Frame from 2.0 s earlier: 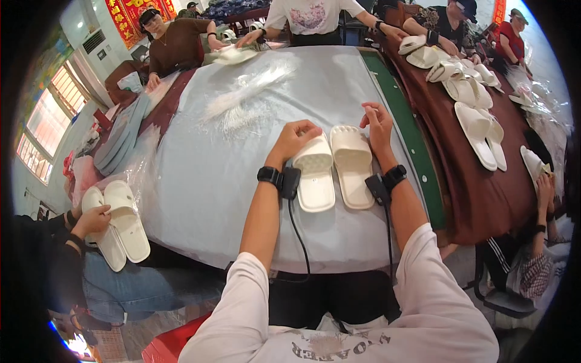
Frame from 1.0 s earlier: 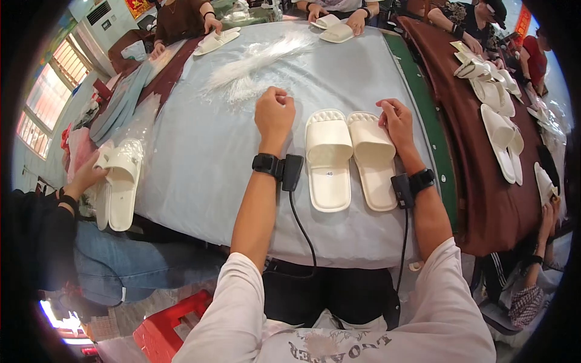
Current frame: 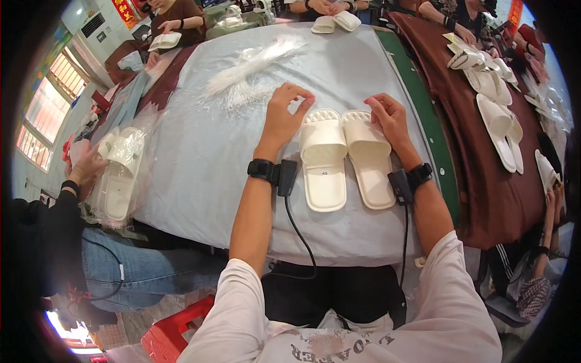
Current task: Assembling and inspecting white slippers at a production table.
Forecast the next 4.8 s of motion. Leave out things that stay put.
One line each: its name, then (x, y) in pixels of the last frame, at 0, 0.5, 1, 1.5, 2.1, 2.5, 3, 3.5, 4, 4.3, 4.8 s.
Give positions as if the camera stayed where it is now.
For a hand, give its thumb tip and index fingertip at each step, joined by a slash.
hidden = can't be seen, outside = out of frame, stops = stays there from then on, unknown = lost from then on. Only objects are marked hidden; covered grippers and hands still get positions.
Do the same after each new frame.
pair of white slippers: (346, 160) (346, 160) (346, 160) (346, 160) (346, 160) (354, 161) (265, 176) (197, 169) (196, 178) stops
left hand: (311, 99)/(310, 95) (334, 114)/(340, 105) (326, 114)/(330, 104) (278, 102)/(272, 94) (294, 115)/(281, 105) (359, 145)/(349, 122) (258, 146)/(254, 133) (187, 156)/(186, 142) unknown
right hand: (371, 102)/(366, 106) (352, 118)/(350, 112) (349, 123)/(347, 121) (397, 94)/(394, 95) (408, 103)/(408, 99) (397, 99)/(387, 93) (391, 98)/(381, 95) (385, 98)/(376, 94) stops

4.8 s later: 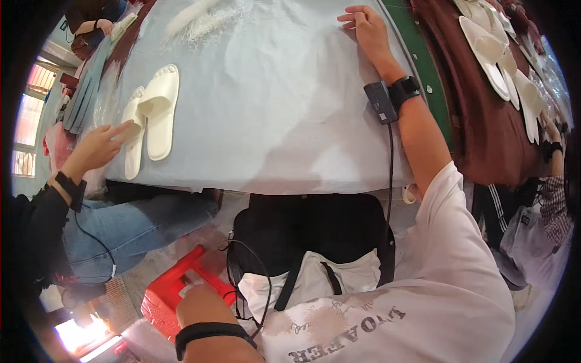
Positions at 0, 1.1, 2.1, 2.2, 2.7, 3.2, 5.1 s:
left hand: (116, 125)/(123, 114) (138, 114)/(141, 101) (118, 159)/(119, 139) (115, 166)/(117, 145) (112, 181)/(115, 155) (118, 228)/(115, 198) unknown
right hand: (356, 15)/(344, 12) (360, 20)/(348, 18) (357, 18)/(345, 17) (354, 19)/(342, 18) (350, 14)/(339, 15) (350, 21)/(338, 20) (342, 22)/(332, 23)

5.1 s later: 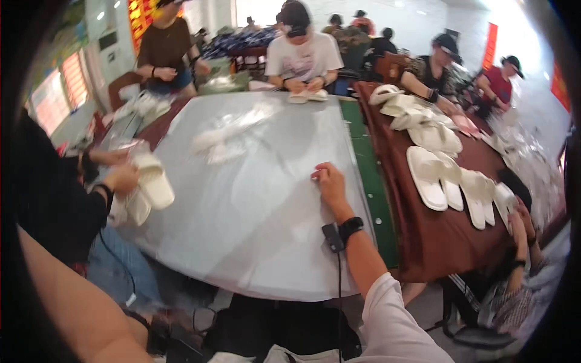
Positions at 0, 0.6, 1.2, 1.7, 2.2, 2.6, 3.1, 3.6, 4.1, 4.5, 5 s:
pair of white slippers: (435, 178) (446, 183) (424, 187) (282, 223) (297, 225) stops
left hand: (105, 289)/(66, 234) (441, 183)/(444, 165) (428, 161)/(426, 149) (278, 200)/(282, 182) (305, 185)/(304, 189) (306, 190)/(304, 188) (290, 174)/(295, 165) (269, 163)/(270, 158) (251, 159)/(244, 157) (244, 158)/(247, 158) (243, 158)/(243, 155)
right hand: (324, 168)/(317, 168) (314, 174)/(310, 173) (310, 175)/(306, 173) (326, 163)/(323, 158) (321, 164)/(314, 161) (313, 174)/(304, 171) (316, 176)/(309, 186) (323, 167)/(313, 176) (337, 161)/(326, 171) (349, 161)/(337, 169) (362, 164)/(350, 165)

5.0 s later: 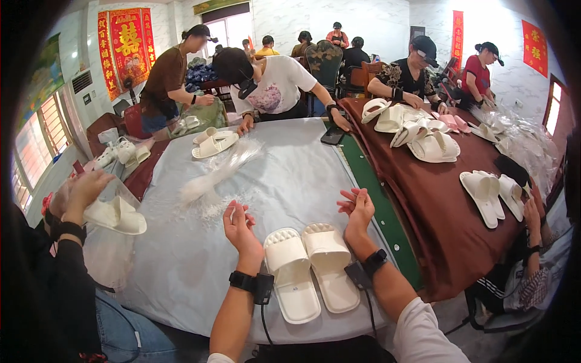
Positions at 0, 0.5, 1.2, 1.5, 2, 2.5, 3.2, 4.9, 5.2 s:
pair of white slippers: (311, 271) (311, 271) (311, 271) (311, 271) (311, 271) (314, 279) (292, 234) (209, 281) (209, 281)
pair of white slippers: (482, 196) (482, 196) (482, 196) (482, 196) (482, 196) (482, 196) (482, 196) (474, 210) (421, 215)
thin clear plastic tag fastener: hidden (283, 208) (292, 228) (279, 220) (306, 222) hidden hidden hidden hidden
left hand: (237, 206)/(236, 202) (278, 211)/(280, 207) (298, 231)/(299, 224) (287, 221)/(285, 217) (302, 227)/(304, 221) (320, 250)/(311, 238) (270, 209)/(267, 209) (441, 216)/(450, 200) (435, 196)/(444, 187)
right hand: (365, 189)/(352, 193) (325, 199)/(319, 198) (353, 189)/(343, 181) (325, 206)/(318, 204) (310, 220)/(310, 224) (351, 191)/(340, 202) (344, 195)/(337, 206) (313, 196)/(308, 203) (330, 194)/(325, 203)

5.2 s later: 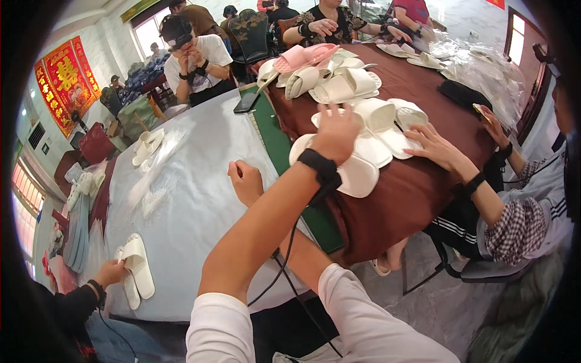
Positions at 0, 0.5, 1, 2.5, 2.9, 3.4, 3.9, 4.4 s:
pair of white slippers: (338, 162) (317, 153) (197, 217) (223, 232) (215, 215) stops
left hand: (340, 138)/(350, 126) (293, 137)/(298, 130) (171, 202)/(174, 198) (210, 221)/(201, 201) (201, 209)/(187, 199) (199, 201)/(196, 197) (166, 194)/(169, 190) (150, 201)/(150, 192)
right hand: (230, 164)/(230, 174) (224, 164)/(225, 168) (226, 162)/(227, 172) (211, 186)/(212, 186) (210, 185)/(211, 184) (204, 197)/(204, 194) (221, 166)/(217, 171) (269, 147)/(251, 157)

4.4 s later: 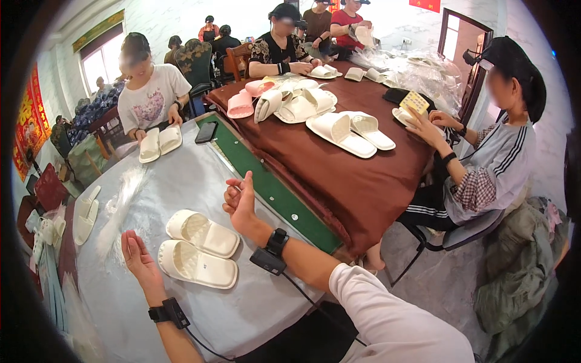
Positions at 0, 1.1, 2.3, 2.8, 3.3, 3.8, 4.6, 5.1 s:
pair of white slippers: (200, 249) (200, 249) (200, 249) (202, 249) (194, 267) (201, 277) (201, 277) (183, 300)
left hand: (126, 244)/(123, 234) (172, 246)/(164, 232) (174, 237)/(171, 234) (185, 248)/(180, 244) (175, 254)/(171, 256) (182, 253)/(177, 257) (195, 231)/(177, 216) (172, 274)/(165, 263)
right hand: (246, 170)/(228, 182) (187, 218)/(194, 230) (190, 228)/(190, 233) (212, 203)/(217, 203) (208, 201)/(208, 205) (203, 208)/(204, 210) (201, 213)/(201, 217) (215, 194)/(215, 197)

